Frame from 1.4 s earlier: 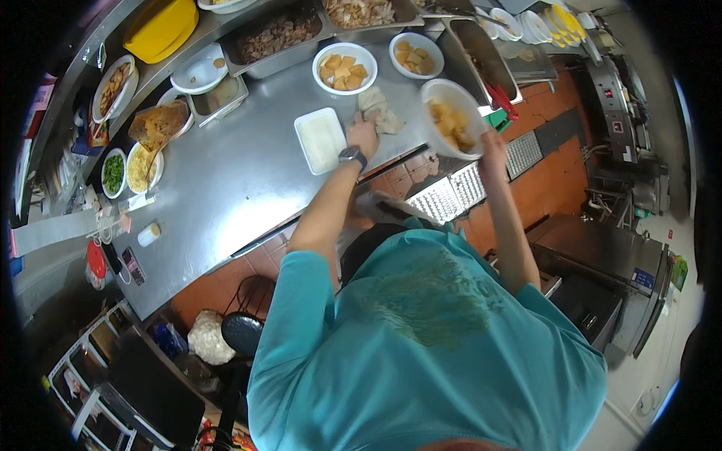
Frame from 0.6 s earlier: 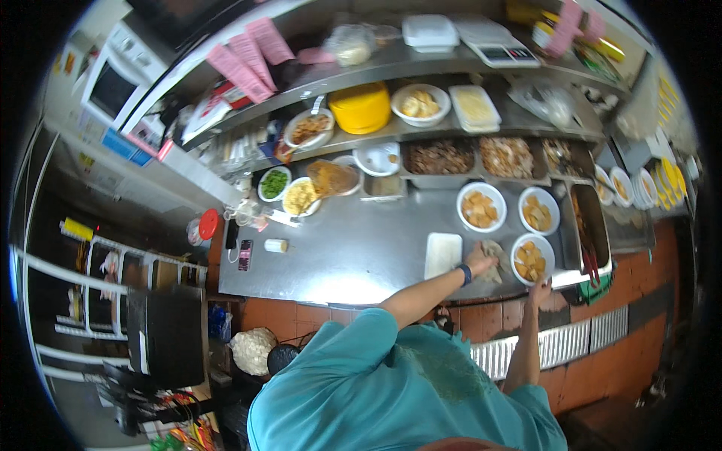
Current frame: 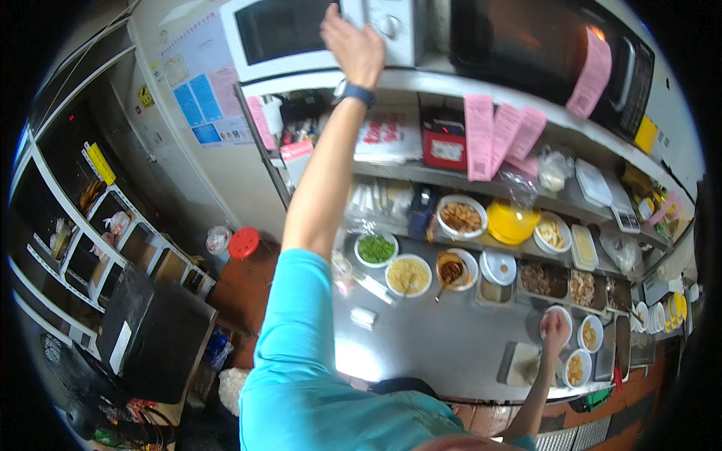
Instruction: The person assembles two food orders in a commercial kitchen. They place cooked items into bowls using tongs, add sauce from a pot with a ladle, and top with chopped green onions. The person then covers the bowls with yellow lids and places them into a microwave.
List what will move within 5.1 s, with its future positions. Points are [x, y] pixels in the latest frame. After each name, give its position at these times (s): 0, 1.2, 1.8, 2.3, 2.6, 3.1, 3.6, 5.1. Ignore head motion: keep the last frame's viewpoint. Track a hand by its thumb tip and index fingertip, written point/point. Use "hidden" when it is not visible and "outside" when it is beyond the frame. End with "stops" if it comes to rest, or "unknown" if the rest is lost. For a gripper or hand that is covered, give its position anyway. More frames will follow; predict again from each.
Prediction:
white microwave door: [288, 32] [179, 91] [179, 91] hidden hidden hidden hidden hidden
plastic bag of white noodles: hidden [290, 35] [285, 103] [297, 151] [380, 264] [452, 361] [501, 347] hidden
white trays of yellow noodles: hidden hidden hidden hidden [415, 299] [500, 346] [499, 359] hidden
left hand: [375, 26]/[343, 8] [276, 79]/[281, 75] [256, 92]/[276, 83] [270, 150]/[311, 128] [363, 300]/[379, 302] [461, 346]/[465, 350] [502, 355]/[505, 335] [605, 444]/[605, 445]
right hand: [552, 316]/[544, 319] [293, 44]/[288, 19] [330, 25]/[333, 23] unknown

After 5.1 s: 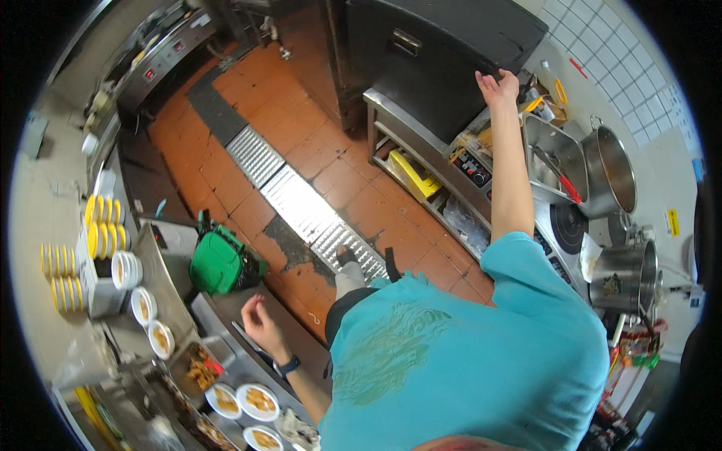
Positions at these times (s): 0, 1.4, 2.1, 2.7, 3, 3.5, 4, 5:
black insulated box lid: [457, 28] outside outside outside hidden hidden hidden hidden
stack of white rice trays: hidden [463, 44] [455, 34] [464, 2] outside outside [413, 0] outside
stack of white rice trays: hidden hidden hidden hidden hidden hidden [519, 18] [329, 420]
left hand: [258, 303]/[258, 297] outside outside outside outside outside outside outside
right hand: [498, 68]/[496, 72] [468, 42]/[472, 57] [461, 30]/[466, 39] outside outside [432, 21]/[438, 31] [542, 22]/[530, 27] [324, 407]/[330, 406]

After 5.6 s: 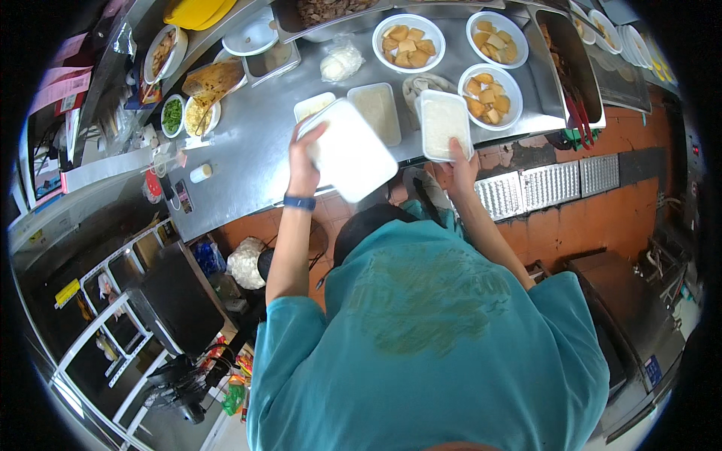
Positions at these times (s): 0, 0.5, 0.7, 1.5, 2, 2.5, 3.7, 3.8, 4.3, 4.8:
white bowl of radish chunks: [490, 97] [490, 97] [490, 97] [499, 101] [485, 110] [425, 89] [473, 65] [474, 68] [473, 64] [476, 56]
stack of white rice trays: [349, 150] [378, 112] [370, 116] stops
stack of white rice trays: [444, 125] [436, 138] [379, 105] [366, 107] stops
left hand: [321, 128]/[319, 116] [370, 86]/[360, 70] [347, 81]/[345, 76] [341, 120]/[322, 108] [376, 107]/[375, 92] [403, 87]/[404, 72] [441, 73]/[441, 67] [442, 76]/[442, 71] [443, 72]/[441, 67] [445, 61]/[446, 57]
right hand: [454, 140]/[455, 137] [456, 159]/[451, 148] [403, 125]/[420, 118] [503, 127]/[503, 139] [504, 140]/[501, 133] [523, 79]/[515, 74] [553, 10]/[554, 13] [550, 6]/[550, 7] [571, 7]/outside [548, 9]/[550, 12]

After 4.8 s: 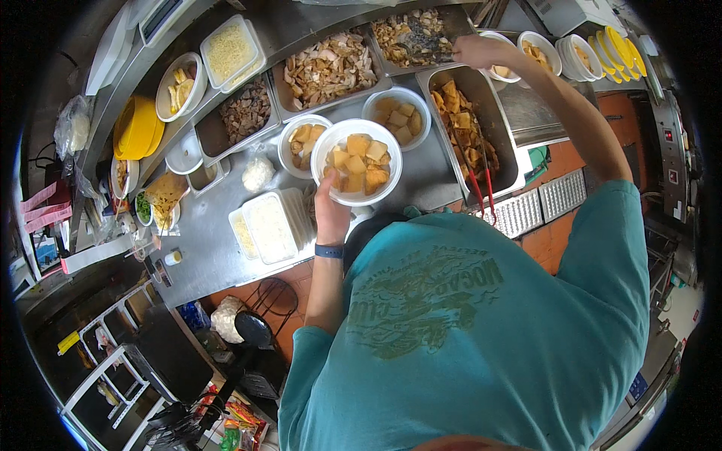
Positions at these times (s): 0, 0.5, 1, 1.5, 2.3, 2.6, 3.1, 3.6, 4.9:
white bowl of radish chunks: [357, 162] [355, 131] [392, 97] [386, 109] [377, 133] [365, 144] [369, 138] [386, 135] [348, 158]
long metal serving spoon: [438, 47] [465, 60] [460, 88] [453, 109] [435, 57] [399, 57] stops
red-handled metal tongs: [477, 171] [477, 171] [477, 171] [477, 171] [477, 171] [477, 171] [499, 151] [439, 151] [347, 49]
left hand: [330, 172]/[339, 160] [326, 139]/[335, 128] [357, 90]/[368, 85] [352, 107]/[364, 100] [345, 130]/[351, 122] [333, 149]/[341, 137] [339, 143]/[346, 131] [357, 139]/[363, 127] [324, 169]/[328, 155]
right hand: [458, 59]/[463, 61] [497, 71]/[488, 77] [523, 139]/[515, 119] [500, 172]/[499, 146] [466, 75]/[448, 75] [472, 122]/[487, 107] [522, 191]/[530, 183] [464, 180]/[478, 177] [363, 53]/[373, 42]

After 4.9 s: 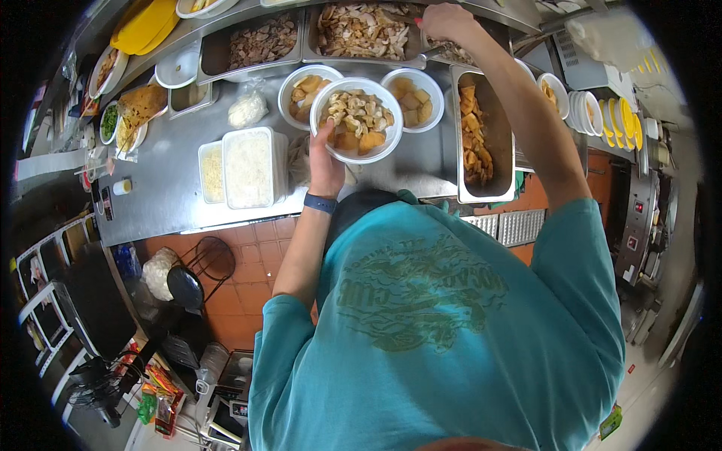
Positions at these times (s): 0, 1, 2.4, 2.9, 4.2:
white bowl of radish chunks: [355, 120] [358, 105] [263, 90] [263, 91] [205, 139]
red-handled metal tongs: [404, 17] [413, 131] [397, 71] [289, 122] [269, 48]
left hand: [328, 122]/[333, 111] [316, 104]/[337, 95] [229, 87]/[252, 77] [223, 88]/[249, 78] [177, 147]/[196, 135]
right hand: [412, 28]/[423, 23] [461, 140]/[468, 132] [435, 78]/[427, 98] [357, 165]/[381, 149] [294, 39]/[318, 50]

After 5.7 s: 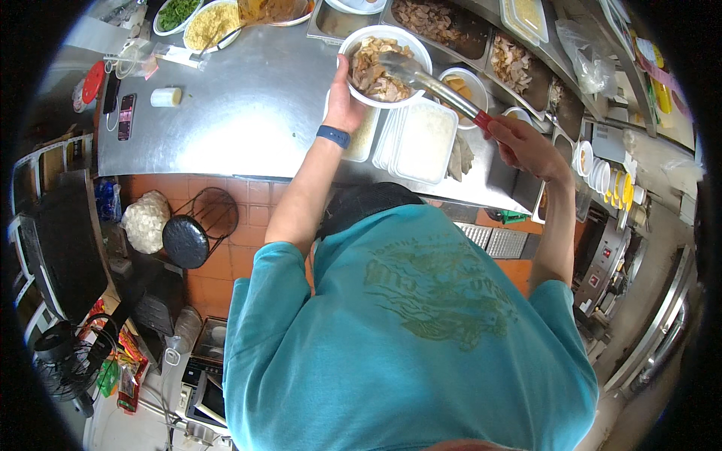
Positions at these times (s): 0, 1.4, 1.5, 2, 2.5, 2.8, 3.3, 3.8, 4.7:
white bowl of radish chunks: [385, 67] [334, 114] [340, 119] [362, 82] [364, 74] [298, 180] [261, 362] [339, 414] [365, 436]
red-handled metal tongs: [446, 92] [447, 24] [442, 28] [489, 54] [477, 57] [451, 41] hidden hidden hidden
red-handled metal tongs: hidden hidden hidden hidden hidden hidden [370, 425] [370, 425] [321, 446]
left hand: [338, 55]/[364, 52] [287, 135]/[304, 109] [294, 139]/[310, 112] [317, 86]/[334, 72] [312, 76]/[336, 63] [255, 217]/[267, 185] [260, 385]/[251, 367] [362, 421]/[352, 412] [383, 439]/[376, 432]
right hand: [490, 122]/[491, 140] [463, 39]/[467, 45] [457, 39]/[464, 48] [511, 75]/[504, 77] [508, 100]/[500, 86] [457, 45]/[460, 45] [259, 352]/[235, 341] [326, 436]/[324, 436] [315, 445]/[306, 445]

